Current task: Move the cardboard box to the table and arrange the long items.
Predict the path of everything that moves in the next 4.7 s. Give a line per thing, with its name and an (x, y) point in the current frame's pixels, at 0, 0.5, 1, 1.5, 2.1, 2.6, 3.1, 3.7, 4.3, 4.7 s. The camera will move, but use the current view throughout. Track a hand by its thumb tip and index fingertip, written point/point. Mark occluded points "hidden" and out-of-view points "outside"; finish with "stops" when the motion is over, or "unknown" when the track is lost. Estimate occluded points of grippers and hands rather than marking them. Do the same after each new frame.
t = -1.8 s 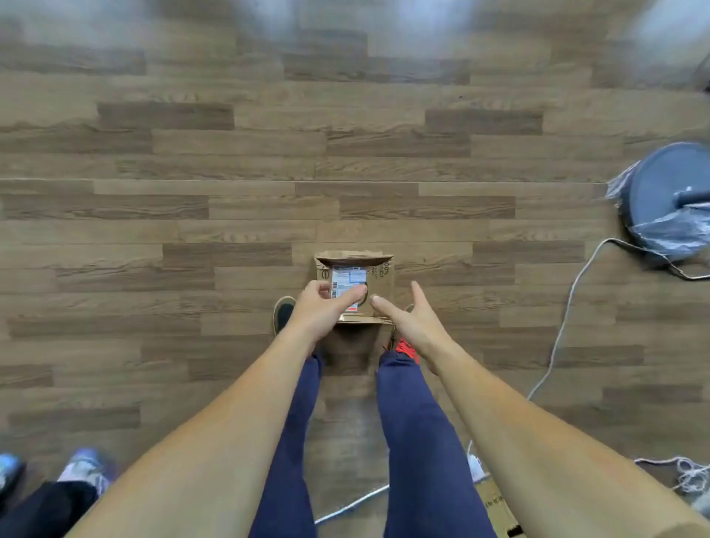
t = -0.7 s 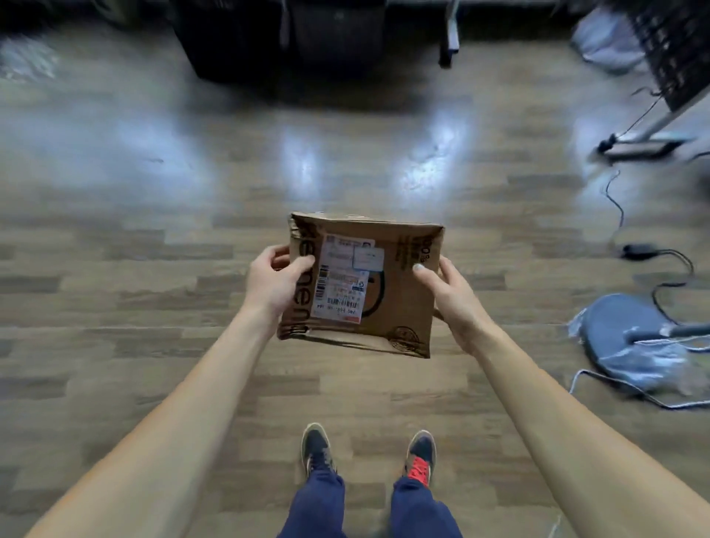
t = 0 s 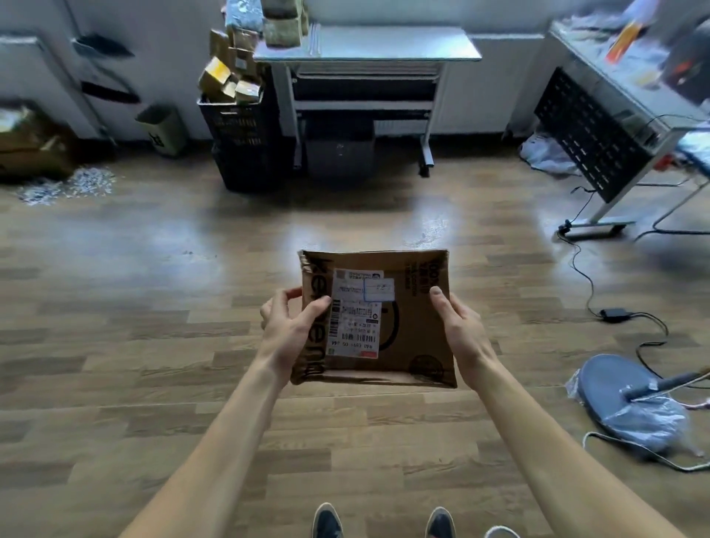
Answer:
dented cardboard box with shipping label: (375, 318) (335, 280) (360, 204) (385, 139) (380, 107) (370, 85) (350, 51) (308, 35) outside outside
left hand: (333, 290)/(311, 290) (282, 274)/(285, 284) (331, 201)/(337, 213) (369, 137)/(375, 151) (371, 60)/(348, 29) (364, 32)/(366, 25) outside outside outside outside
right hand: (433, 282)/(426, 282) (400, 246)/(390, 243) (392, 201)/(422, 209) (406, 135)/(427, 138) (398, 87)/(407, 67) (391, 51)/(386, 37) outside outside outside outside

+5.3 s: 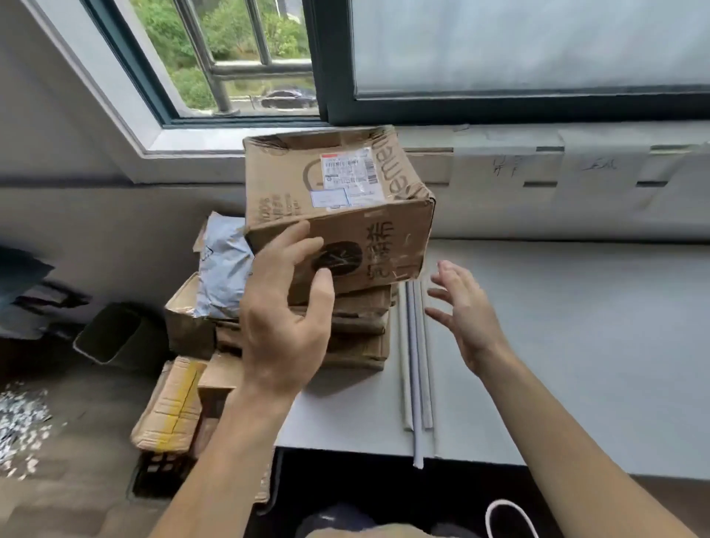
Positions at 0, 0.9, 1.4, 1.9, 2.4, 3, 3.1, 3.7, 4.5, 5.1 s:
purple rod: (414, 372) (426, 352) (485, 366) (571, 350) (624, 388) (638, 373) (642, 376) (641, 383) (626, 378) (624, 378)
left hand: (321, 273)/(319, 243) (439, 425)/(428, 422) (574, 474)/(573, 489) outside/(703, 482) outside/(704, 427) outside outside outside outside outside
right hand: (442, 268)/(435, 264) (434, 441)/(438, 425) (554, 484)/(554, 488) outside/(706, 516) outside outside outside outside outside outside

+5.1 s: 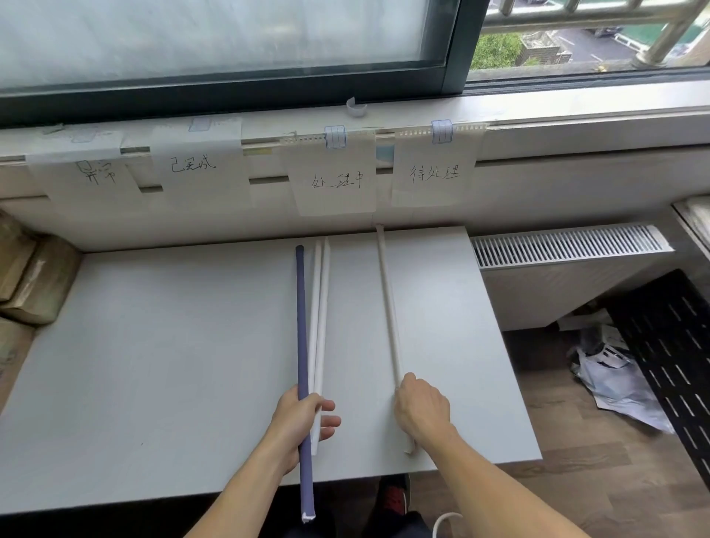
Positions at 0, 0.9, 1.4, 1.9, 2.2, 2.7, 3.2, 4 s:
purple rod: (303, 375) (292, 381) (220, 387) (206, 388) stops
white rod: hidden (309, 340) (276, 355) (278, 344) (278, 337) (281, 332) (285, 334) (290, 333)
white rod: hidden hidden (228, 360) (215, 363) stops
left hand: (320, 403)/(322, 394) (320, 396)/(324, 390) (240, 410)/(241, 401) (223, 415)/(223, 408) (222, 417)/(221, 410) (211, 413)/(217, 407) stops
right hand: (415, 395)/(409, 396) (322, 398)/(325, 417) (271, 423)/(276, 438) (279, 410)/(281, 429) (279, 401)/(283, 420) (281, 397)/(289, 405) (298, 406)/(296, 406) (299, 403)/(301, 404)

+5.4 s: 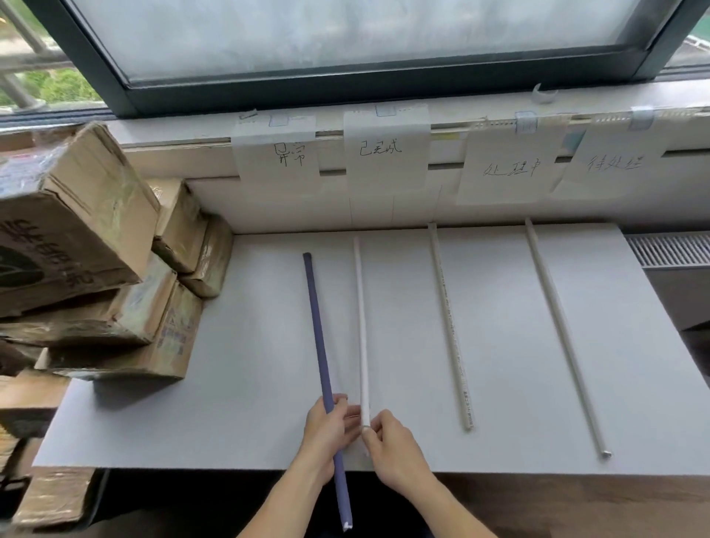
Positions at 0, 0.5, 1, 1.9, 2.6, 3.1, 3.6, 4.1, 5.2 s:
purple rod: (325, 382) (286, 383) (261, 388) (256, 388) (256, 388) (255, 391) (256, 392) (236, 377) (208, 349)
white rod: (363, 338) (342, 339) (339, 331) (347, 328) (344, 326) (339, 325) (338, 325) (330, 327) (330, 327)
left hand: (345, 400)/(349, 400) (298, 403)/(305, 410) (267, 416)/(272, 420) (262, 418)/(268, 423) (262, 415)/(268, 422) (262, 415)/(268, 422) (263, 415)/(271, 421) (244, 399)/(252, 403) (195, 407)/(202, 396)
right hand: (367, 424)/(371, 435) (345, 416)/(352, 425) (336, 405)/(340, 414) (352, 404)/(354, 405) (347, 403)/(348, 404) (342, 403)/(344, 405) (336, 402)/(340, 406) (214, 447)/(214, 449) (200, 413)/(213, 414)

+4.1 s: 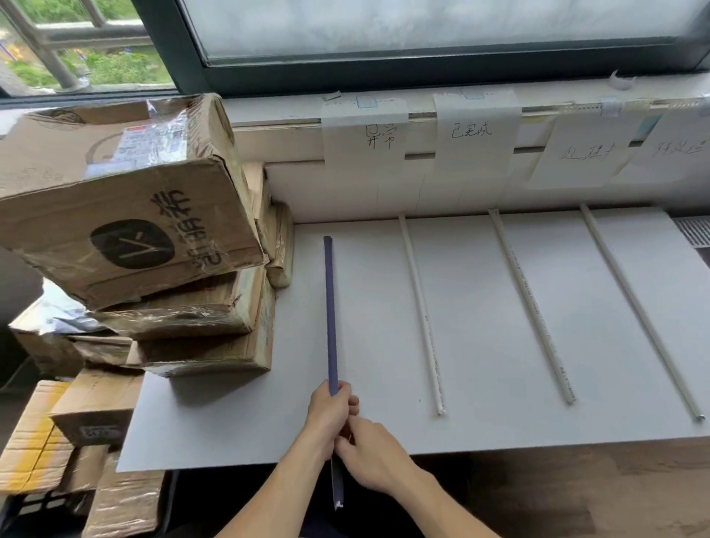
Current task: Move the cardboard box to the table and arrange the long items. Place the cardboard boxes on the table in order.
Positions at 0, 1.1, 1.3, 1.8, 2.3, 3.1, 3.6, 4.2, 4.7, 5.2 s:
dented cardboard box with shipping label: (133, 200) (133, 200) (133, 200) (133, 200) (170, 200) outside hidden (546, 322) (666, 213) (544, 265)
purple rod: (333, 366) (300, 339) (299, 322) stops
left hand: (345, 387)/(351, 392) (293, 399)/(293, 388) (292, 398)/(285, 388) (256, 314)/(252, 295) outside outside unknown
right hand: (336, 436)/(332, 438) (300, 404)/(308, 406) (321, 414)/(332, 421) (318, 358)/(319, 370) (179, 139)/(189, 163) outside unknown

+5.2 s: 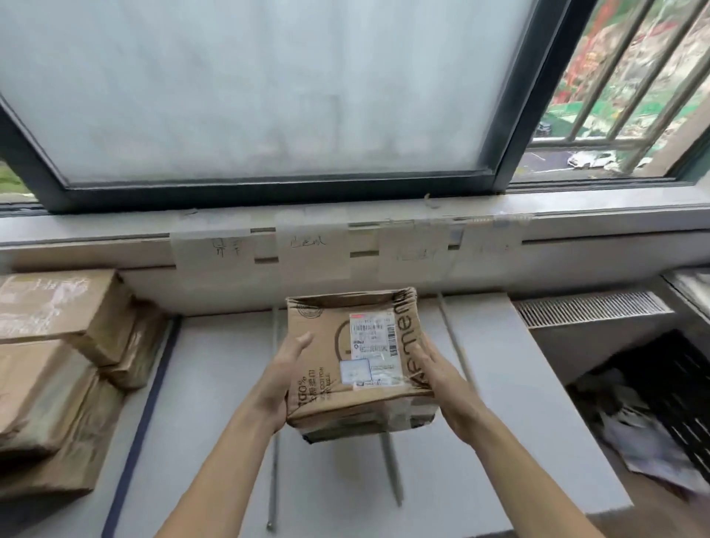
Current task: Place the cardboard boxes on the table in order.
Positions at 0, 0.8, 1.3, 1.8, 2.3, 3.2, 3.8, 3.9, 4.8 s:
dented cardboard box with shipping label: (358, 363) (326, 324) (317, 324) (312, 320) (314, 318) (319, 323) stops
left hand: (315, 334)/(329, 337) (284, 324)/(286, 313) (276, 327)/(280, 318) (274, 319)/(274, 309) (277, 320)/(275, 308) (255, 363)/(252, 371) (215, 455)/(222, 454) (194, 482)/(204, 478) outside
right hand: (406, 343)/(396, 321) (367, 310)/(357, 296) (352, 308)/(351, 294) (349, 308)/(345, 295) (350, 307)/(345, 294) (368, 367)/(376, 372) (311, 454)/(308, 457) (287, 482)/(283, 483) outside/(8, 477)

